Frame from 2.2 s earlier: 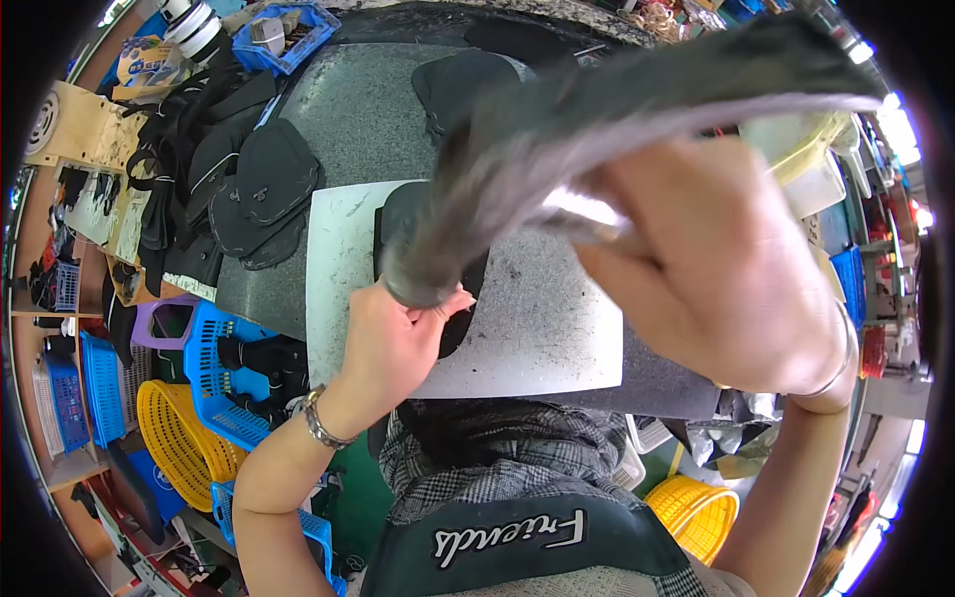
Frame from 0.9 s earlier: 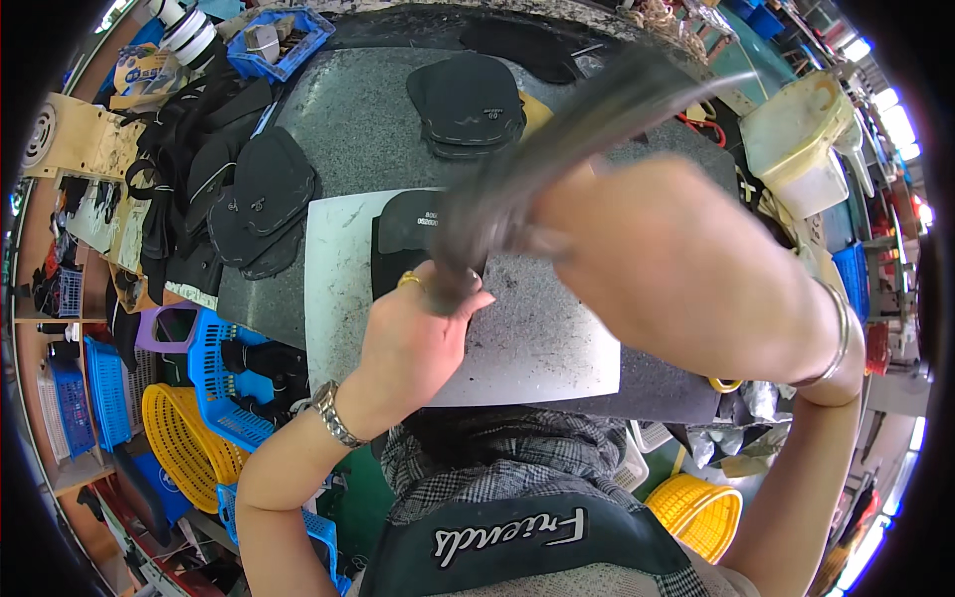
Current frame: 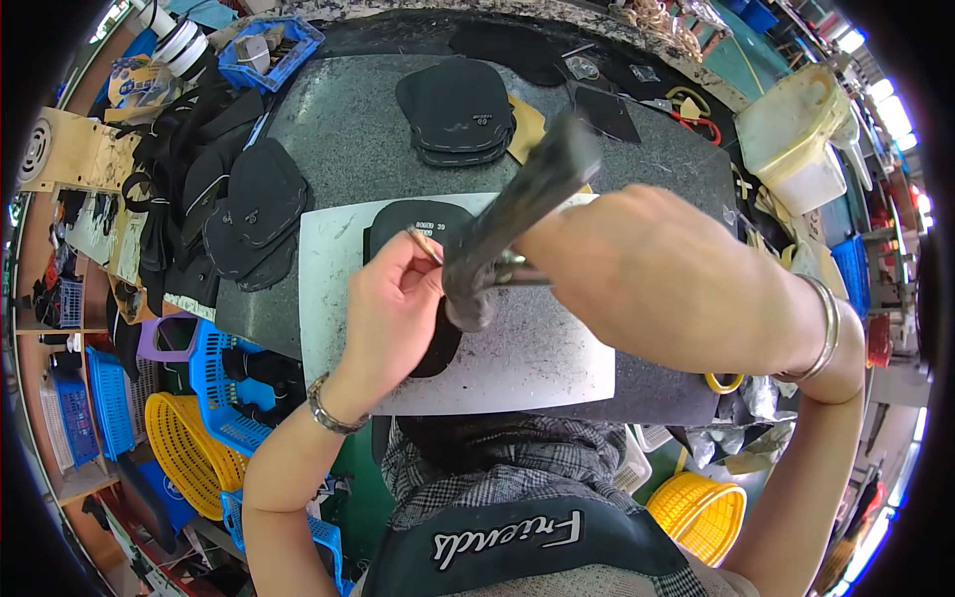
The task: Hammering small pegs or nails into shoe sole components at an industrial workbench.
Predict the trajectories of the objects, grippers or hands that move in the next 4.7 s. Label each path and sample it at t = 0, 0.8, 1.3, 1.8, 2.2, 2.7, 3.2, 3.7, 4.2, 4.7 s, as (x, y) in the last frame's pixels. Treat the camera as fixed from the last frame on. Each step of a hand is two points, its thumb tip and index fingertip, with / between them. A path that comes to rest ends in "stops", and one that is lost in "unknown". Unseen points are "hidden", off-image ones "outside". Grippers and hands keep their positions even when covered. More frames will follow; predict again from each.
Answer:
metal claw hammer: (504, 224) (512, 168) (510, 84) (501, 89) (521, 137) (523, 125) (576, 164) (589, 194) (605, 207) (587, 222)
thin metal punch: (427, 246) (449, 255) (463, 261) (469, 239) (447, 224) (422, 206) (318, 176) (195, 196) (289, 212) (419, 119)
black shoe tongue piece: (436, 306) (436, 306) (436, 306) (436, 306) (436, 306) (436, 306) (436, 306) (289, 154) (265, 189) (265, 189)
black shoe tongue piece: (460, 106) (460, 106) (460, 106) (460, 106) (460, 106) (460, 106) (460, 106) (460, 106) (460, 106) (450, 77)
left hand: (451, 273)/(446, 263) (452, 264)/(454, 255) (454, 245)/(443, 237) (472, 249)/(462, 242) (471, 243)/(470, 234) (447, 221)/(441, 222) (347, 171)/(343, 154) (250, 171)/(236, 156) (320, 220)/(308, 175) (419, 127)/(431, 112)
right hand: (582, 269)/(544, 241) (587, 234)/(535, 195) (593, 183)/(554, 124) (579, 149)/(543, 81) (595, 202)/(542, 157) (599, 192)/(550, 144) (616, 200)/(601, 176) (595, 229)/(593, 202) (599, 237)/(601, 216) (583, 249)/(590, 226)

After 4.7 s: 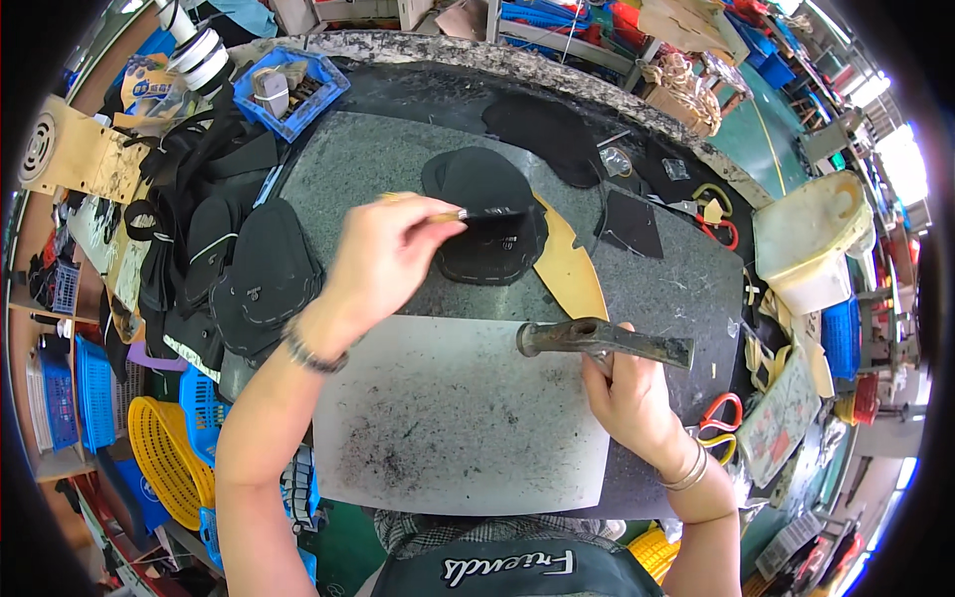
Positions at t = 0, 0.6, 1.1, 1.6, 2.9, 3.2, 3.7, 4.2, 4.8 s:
metal claw hammer: (597, 339) (485, 428) (548, 407) (557, 406) (582, 433) (571, 431) (545, 449) (592, 399) (597, 388)
thin metal punch: (445, 216) (339, 450) (399, 431) (385, 425) (436, 429) (409, 400) (413, 393) hidden hidden
black shoe tongue piece: (486, 187) (399, 390) stops
left hand: (444, 226)/(459, 211) (333, 458)/(340, 448) (425, 443)/(426, 430) (422, 435)/(421, 430) (441, 439)/(436, 433) (431, 422)/(435, 419) (435, 412)/(434, 407) (439, 413)/(432, 405) (444, 409)/(442, 403)
right hand: (589, 364)/(599, 345) (515, 427)/(506, 433) (558, 425)/(559, 419) (550, 427)/(564, 419) (555, 455)/(561, 419) (551, 446)/(515, 429) (534, 461)/(498, 451) (571, 441)/(571, 397) (572, 433)/(535, 412)

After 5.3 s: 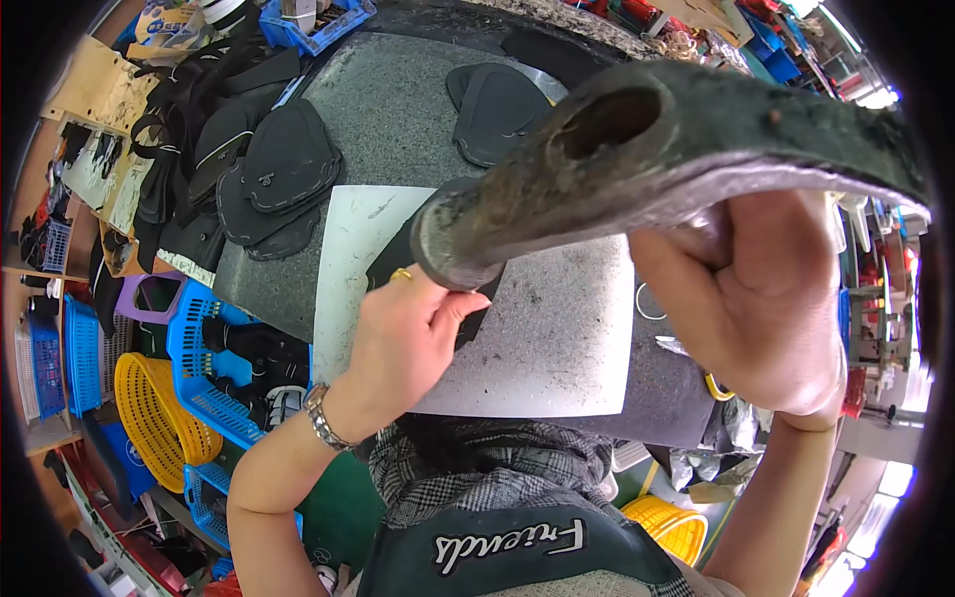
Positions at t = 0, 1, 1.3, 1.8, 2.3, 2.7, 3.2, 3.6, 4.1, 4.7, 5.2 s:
metal claw hammer: (657, 157) (662, 146) (618, 211) (517, 305) (563, 340) (564, 314) (603, 208) (621, 121) (606, 107) (593, 94) (626, 54)
thin metal punch: hidden (495, 276) (372, 243) (340, 295) (402, 275) (420, 280) (409, 258) (422, 271) (418, 265) (455, 263) (440, 248)
black shoe tongue piece: (400, 254) (400, 254) (400, 254) (463, 263) (480, 265) (481, 273) stops
left hand: (470, 296)/(470, 285) (495, 287)/(489, 276) (414, 246)/(412, 238) (379, 307)/(374, 298) (429, 304)/(430, 289) (433, 303)/(435, 298) (431, 281)/(426, 279) (440, 295)/(431, 284) (438, 288)/(429, 270) (450, 278)/(446, 269) (450, 263)/(441, 261)
right hand: (657, 263)/(637, 198) (647, 226)/(629, 161) (633, 276)/(613, 227) (526, 311)/(506, 293) (563, 330)/(564, 315) (570, 324)/(554, 306) (602, 256)/(558, 215) (599, 182)/(576, 119) (594, 198)/(575, 131) (588, 180)/(567, 111) (638, 119)/(618, 38)

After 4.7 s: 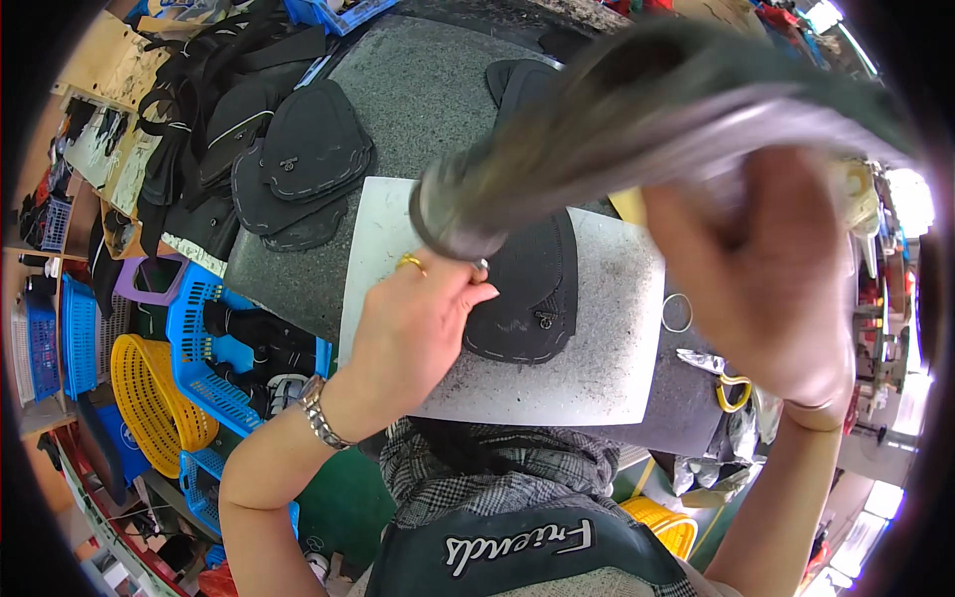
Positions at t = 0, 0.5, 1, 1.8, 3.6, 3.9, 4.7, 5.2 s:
metal claw hammer: (657, 119) (697, 87) (617, 196) (624, 141) (573, 332) (580, 314) (661, 312) (674, 289)
thin metal punch: (480, 269) (466, 252) hidden hidden (379, 315) (412, 349) (435, 314) (441, 304)
black shoe tongue piece: (522, 279) (522, 279) (522, 279) (522, 279) (445, 296) (437, 287) stops
left hand: (475, 283)/(471, 274) (475, 268)/(467, 266) (476, 276)/(470, 268) (479, 278)/(475, 263) (400, 368)/(394, 319) (437, 365)/(444, 348) (459, 340)/(450, 330) (461, 343)/(460, 334)
right hand: (641, 203)/(632, 135) (698, 151)/(695, 73) (658, 192)/(649, 128) (626, 229)/(593, 160) (575, 350)/(569, 335) (596, 333)/(599, 322) (639, 356)/(625, 322) (649, 368)/(619, 316)

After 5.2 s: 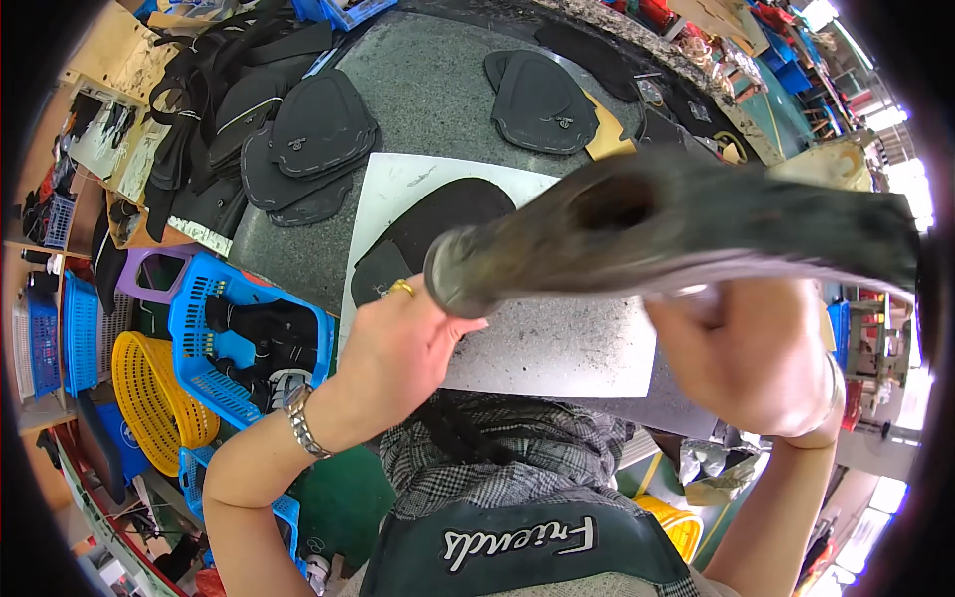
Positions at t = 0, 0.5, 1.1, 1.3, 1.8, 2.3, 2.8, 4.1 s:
metal claw hammer: (664, 231) (624, 259) (619, 248) (657, 206) (639, 216) (623, 216) (648, 162) (648, 77)
thin metal punch: (440, 273) (446, 264) (476, 256) (476, 250) (474, 233) (465, 225) (458, 217) hidden
left hand: (461, 312)/(460, 302) (464, 296)/(462, 291) (473, 291)/(468, 282) (470, 290)/(470, 275) (487, 263)/(483, 252) (495, 274)/(488, 258) (482, 255)/(481, 233) (495, 226)/(483, 218)
right hand: (648, 315)/(613, 256) (643, 307)/(614, 238) (654, 293)/(618, 236) (661, 292)/(631, 223) (667, 275)/(634, 219) (657, 262)/(621, 201) (667, 248)/(638, 180) (662, 181)/(635, 126)

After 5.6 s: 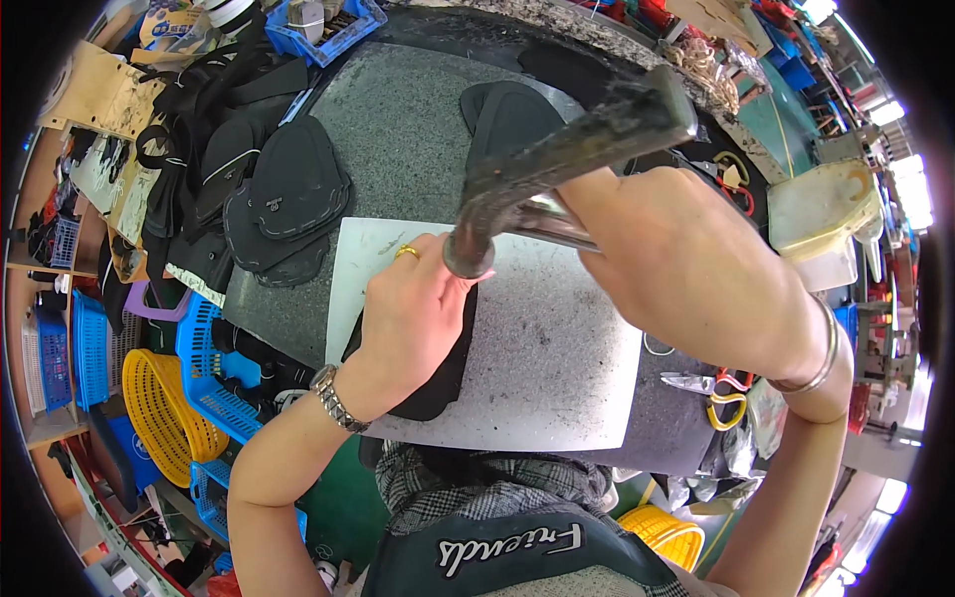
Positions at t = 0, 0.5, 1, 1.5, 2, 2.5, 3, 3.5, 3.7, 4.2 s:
metal claw hammer: (545, 167) (534, 159) (534, 358) (533, 333) (588, 354) (590, 322) (544, 349) (602, 288) (572, 324) (615, 223)
thin metal punch: hidden (438, 233) (369, 357) (413, 368) (406, 347) (427, 350) (449, 352) (470, 355) (424, 319) (445, 337)
black shoe tongue piece: (445, 358) (445, 358) (410, 344) (392, 352) stops
left hand: (462, 263)/(453, 256) (455, 244)/(444, 244) (407, 382)/(402, 374) (427, 381)/(424, 373) (432, 366)/(422, 359) (439, 362)/(425, 353) (442, 359)/(435, 352) (449, 364)/(455, 355) (435, 341)/(429, 338) (441, 344)/(438, 339)
right hand: (601, 238)/(573, 182) (605, 243)/(570, 184) (558, 354)/(553, 335) (541, 359)/(539, 339) (546, 382)/(518, 357) (549, 363)/(511, 340) (538, 366)/(509, 332) (560, 350)/(526, 316) (567, 359)/(528, 320) (581, 331)/(546, 281)

